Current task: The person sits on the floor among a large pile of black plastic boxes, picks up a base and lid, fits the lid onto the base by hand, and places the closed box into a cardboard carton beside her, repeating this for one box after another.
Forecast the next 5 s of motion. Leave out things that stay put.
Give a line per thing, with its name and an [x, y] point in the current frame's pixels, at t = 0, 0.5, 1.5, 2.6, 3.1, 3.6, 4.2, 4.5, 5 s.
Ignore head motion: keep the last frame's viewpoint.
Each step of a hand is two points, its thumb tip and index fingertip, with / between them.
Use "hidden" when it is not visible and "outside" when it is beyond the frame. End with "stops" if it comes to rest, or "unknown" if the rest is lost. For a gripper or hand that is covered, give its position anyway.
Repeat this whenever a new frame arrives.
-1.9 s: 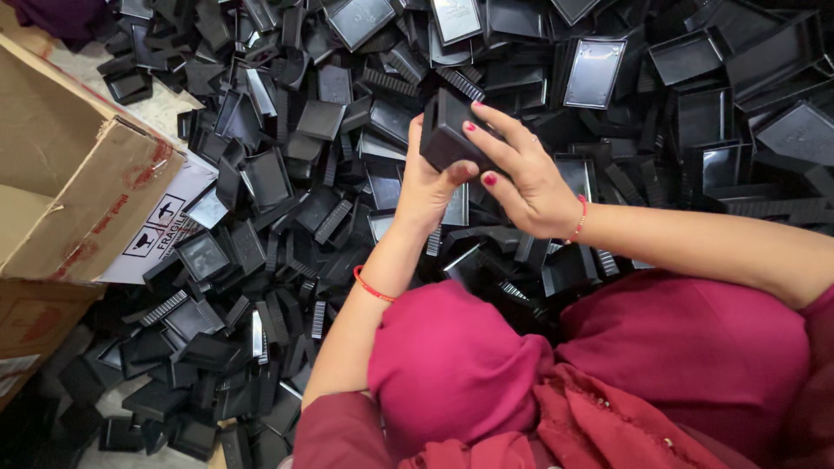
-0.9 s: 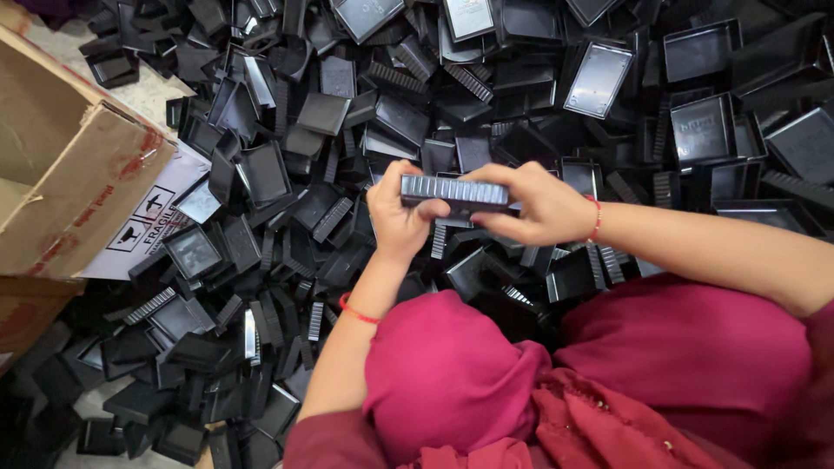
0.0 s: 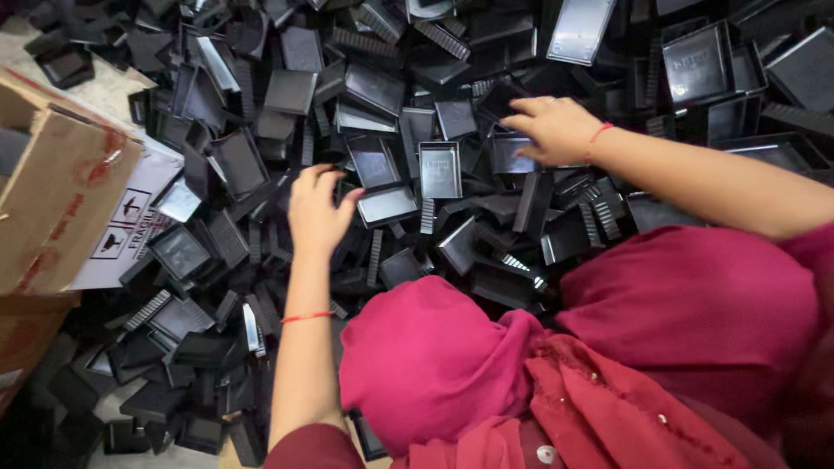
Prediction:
black plastic box base: [373, 162] [373, 162] [440, 80] [428, 125] [441, 165] outside hidden hidden hidden
ribbed black plastic lid: [502, 104] [504, 109] [465, 26] [436, 113] [448, 144] outside hidden hidden hidden
shallow black plastic box half: hidden hidden hidden hidden hidden hidden hidden [500, 28] [512, 123]
left hand: [359, 192]/[339, 176] [432, 166]/[412, 142] [451, 95]/[411, 29] [419, 127]/[391, 75] [452, 171]/[399, 140] [36, 162]/outside [417, 161]/[407, 146] [434, 153]/[431, 132] [423, 110]/[441, 67]
right hand: [516, 159]/[497, 123] [532, 168]/[521, 121] [488, 62]/[463, 30] [461, 173]/[442, 81] [485, 181]/[452, 135] [493, 168]/[458, 76] [507, 94]/[488, 36] [519, 117]/[503, 76] [526, 112]/[512, 103]

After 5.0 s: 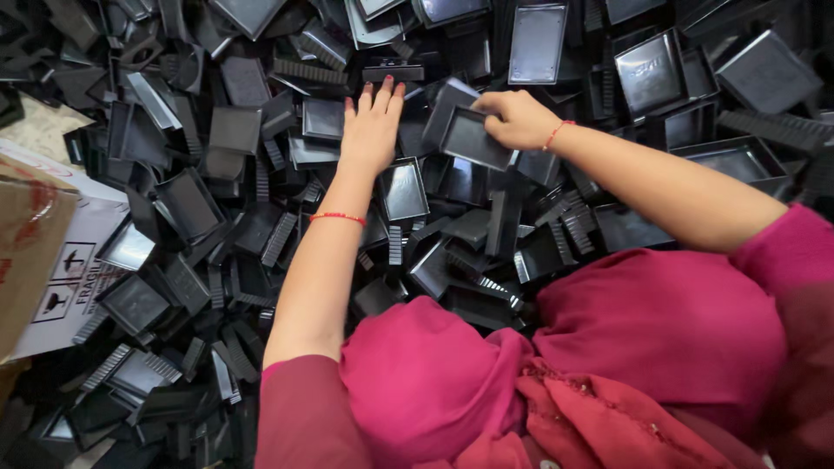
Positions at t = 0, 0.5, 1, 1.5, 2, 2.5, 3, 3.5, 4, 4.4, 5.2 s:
black plastic box base: [391, 81] [382, 104] [400, 135] [379, 171] [381, 161] [384, 141] [389, 148] [400, 201] [386, 193] [83, 163] hidden
ribbed black plastic lid: hidden [455, 124] [449, 127] [433, 155] [401, 124] [408, 94] [402, 128] [401, 175] [386, 161] [89, 146] hidden
shallow black plastic box half: [476, 138] [495, 205] [466, 212] hidden hidden hidden hidden hidden hidden hidden hidden
left hand: [384, 129]/[398, 85] [423, 141]/[397, 113] [415, 160]/[373, 96] [367, 172]/[365, 126] [380, 172]/[345, 87] [384, 167]/[339, 87] [391, 167]/[346, 94] [341, 194]/[339, 144] [355, 192]/[344, 159] [117, 229]/[107, 198] [338, 230]/[322, 212]
right hand: [488, 126]/[474, 117] [473, 196]/[476, 192] [444, 172]/[438, 143] [448, 138]/[440, 116] [435, 181]/[409, 123] [451, 149]/[413, 93] [432, 200]/[404, 122] [430, 217]/[386, 167] [426, 207]/[400, 164] [444, 220]/[398, 174] [443, 202]/[422, 196]

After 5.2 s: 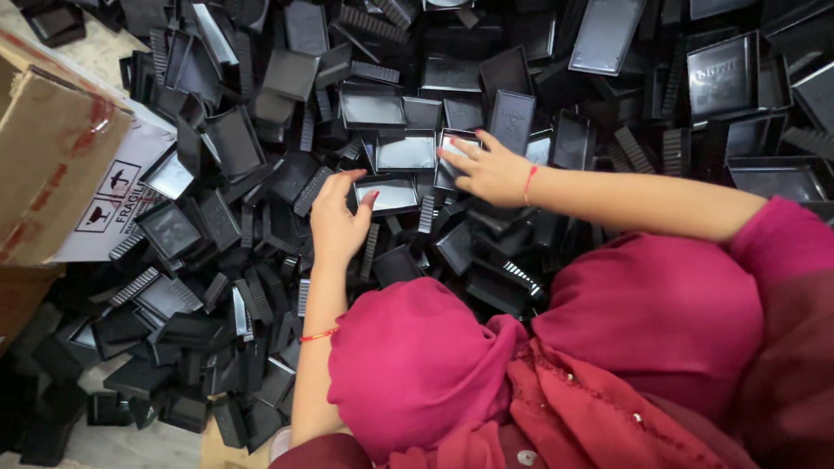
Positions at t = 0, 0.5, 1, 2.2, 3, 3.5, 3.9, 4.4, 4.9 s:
black plastic box base: [371, 107] [369, 103] [387, 93] [437, 102] [428, 123] [448, 126] [446, 171] outside hidden
ribbed black plastic lid: hidden hidden [493, 46] [461, 90] [464, 73] [455, 107] [451, 138] outside hidden
glossy black plastic box half: [457, 160] [469, 182] hidden hidden hidden hidden hidden hidden hidden
left hand: [373, 192]/[361, 171] [389, 133]/[393, 116] [365, 71]/[373, 26] [446, 123]/[422, 33] [430, 138]/[414, 46] [453, 153]/[395, 46] [443, 190]/[389, 115] outside [348, 171]/[331, 146]
right hand: [477, 183]/[457, 174] [506, 189]/[498, 181] [537, 70]/[522, 27] [501, 134]/[473, 49] [523, 118]/[477, 41] [477, 187]/[466, 87] [501, 180]/[468, 114] [509, 198]/[471, 146] [525, 144]/[501, 105]

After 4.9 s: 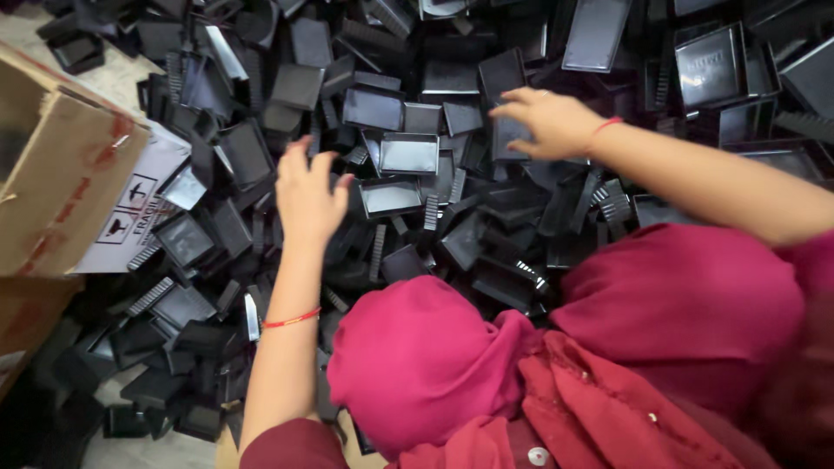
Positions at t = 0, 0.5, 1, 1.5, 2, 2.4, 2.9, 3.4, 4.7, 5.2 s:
black plastic box base: [409, 154] [417, 155] [414, 145] [420, 121] [411, 140] [434, 140] [439, 140] [440, 132] outside hidden
ribbed black plastic lid: hidden hidden hidden hidden [495, 89] [475, 112] [454, 106] [447, 121] outside hidden
left hand: [348, 179]/[331, 156] [420, 173]/[417, 123] [408, 127]/[403, 112] [382, 104]/[410, 64] [387, 126]/[395, 99] [425, 126]/[419, 106] [437, 128]/[423, 92] [441, 125]/[415, 87] outside [362, 167]/[347, 148]
right hand: [515, 147]/[490, 111] [513, 170]/[505, 134] [510, 105]/[482, 68] [449, 148]/[418, 101] [488, 145]/[483, 86] [482, 131]/[487, 114] [474, 144]/[461, 77] [472, 144]/[452, 93] [475, 168]/[457, 158] [508, 76]/[502, 2]

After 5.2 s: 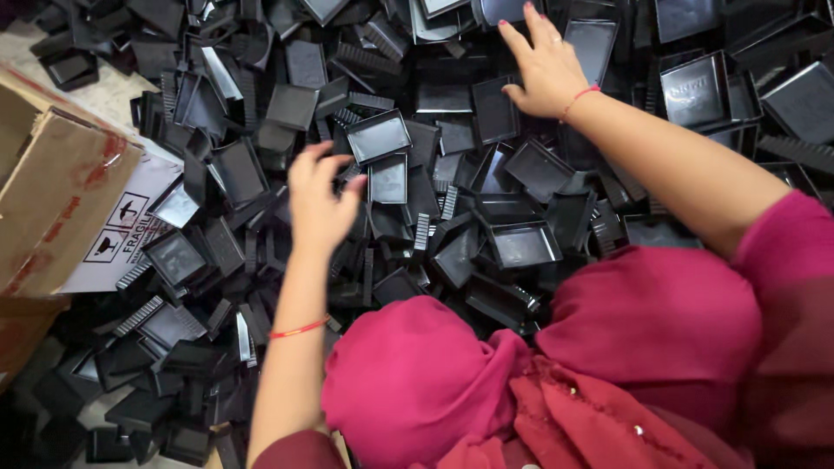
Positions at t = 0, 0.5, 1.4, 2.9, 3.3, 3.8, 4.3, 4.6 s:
black plastic box base: [378, 135] [378, 135] [382, 138] [447, 132] [445, 157] outside hidden hidden
ribbed black plastic lid: [506, 12] [516, 74] [501, 156] [476, 134] [447, 148] outside hidden hidden
left hand: [359, 181]/[345, 161] [433, 186]/[423, 168] [453, 177]/[423, 126] [462, 159]/[428, 75] [445, 166]/[383, 107] [36, 169]/outside [367, 214]/[349, 190] [417, 193]/[406, 164]
right hand: [505, 91]/[499, 20] [527, 99]/[530, 99] [506, 171]/[491, 153] [484, 179]/[454, 105] [488, 166]/[470, 125] [495, 196]/[451, 160] [535, 119]/[529, 75] [530, 152]/[501, 103]

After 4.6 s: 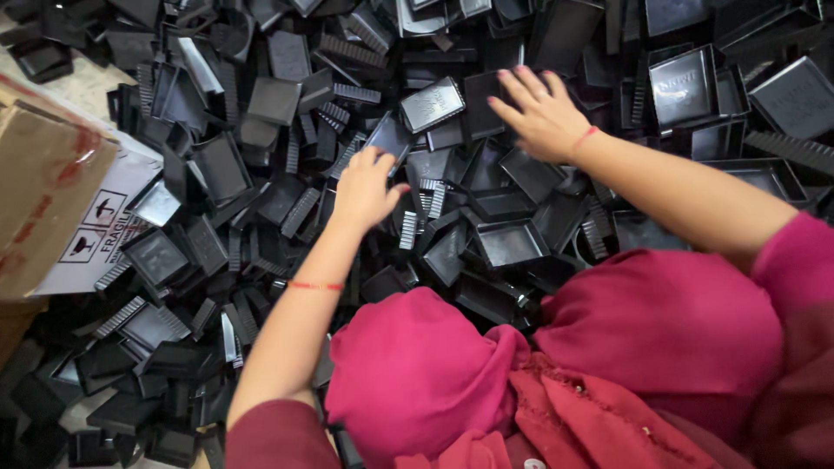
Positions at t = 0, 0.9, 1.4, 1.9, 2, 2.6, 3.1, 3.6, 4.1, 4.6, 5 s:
black plastic box base: [387, 138] [377, 131] [392, 96] [389, 163] [399, 162] [412, 223] outside hidden hidden hidden hidden
ribbed black plastic lid: [483, 104] [489, 128] [437, 97] [396, 162] [405, 162] [410, 206] outside hidden hidden hidden hidden
ribbed black plastic lid: [511, 244] [511, 244] [511, 244] [511, 244] [511, 244] [511, 244] [511, 244] [511, 244] [503, 235] [504, 229] [502, 224]
left hand: [406, 190]/[393, 161] [394, 171]/[382, 124] [417, 120]/[398, 50] [402, 152]/[373, 65] [419, 153]/[376, 66] [423, 210]/[368, 186] outside [368, 209]/[354, 180] [454, 132]/[434, 80] [434, 151]/[424, 99] [442, 147]/[428, 83]
right hand: [519, 148]/[490, 99] [496, 161]/[484, 132] [459, 130]/[445, 46] [456, 179]/[421, 94] [458, 171]/[422, 92] [455, 226]/[416, 182] [477, 227]/[427, 191] [508, 182]/[496, 146] [517, 242]/[466, 204] [504, 215]/[498, 202] [522, 235]/[510, 222]

